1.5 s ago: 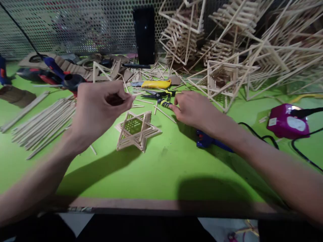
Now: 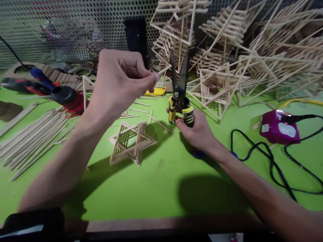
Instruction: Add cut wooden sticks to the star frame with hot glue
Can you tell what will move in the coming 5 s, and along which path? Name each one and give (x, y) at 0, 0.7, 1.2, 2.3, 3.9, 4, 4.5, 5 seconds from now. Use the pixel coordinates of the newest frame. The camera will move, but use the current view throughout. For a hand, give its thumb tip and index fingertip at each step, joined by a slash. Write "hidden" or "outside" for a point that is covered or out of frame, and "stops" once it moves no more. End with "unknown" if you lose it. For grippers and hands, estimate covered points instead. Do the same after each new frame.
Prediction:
yellow and black snips: (180, 99) (176, 103) (175, 104) (161, 96) (158, 111) stops
short wooden stick: (162, 71) (167, 85) (165, 86) hidden hidden hidden hidden hidden
blue hot glue gun: (202, 154) (202, 154) (202, 154) (202, 154) (210, 142) (212, 140) (202, 143) (193, 146)
wooden stick star frame: (132, 143) (132, 143) (132, 143) (132, 143) (143, 152) (145, 146) (152, 159) (156, 153)
left hand: (179, 74)/(153, 88) (193, 89)/(165, 96) (181, 85)/(159, 98) unknown
right hand: (175, 122)/(168, 112) (175, 124)/(165, 106) (175, 124)/(164, 106) (156, 111)/(165, 96) (211, 148)/(214, 144) (206, 142)/(215, 141) unknown

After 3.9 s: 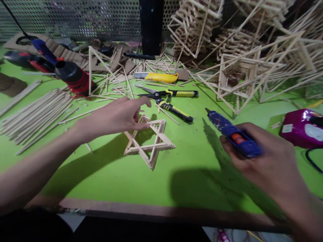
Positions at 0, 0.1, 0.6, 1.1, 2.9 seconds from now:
blue hot glue gun: (233, 133) (239, 130) (225, 130) (210, 131) (189, 130)
wooden stick star frame: (149, 140) (151, 134) (157, 148) (162, 143) (165, 143)
left hand: (150, 125)/(148, 111) (149, 122)/(147, 108) (140, 175)/(152, 139) (162, 165)/(156, 143) (154, 156)/(157, 146)
right hand: (225, 142)/(230, 138) (222, 135)/(232, 135) unknown

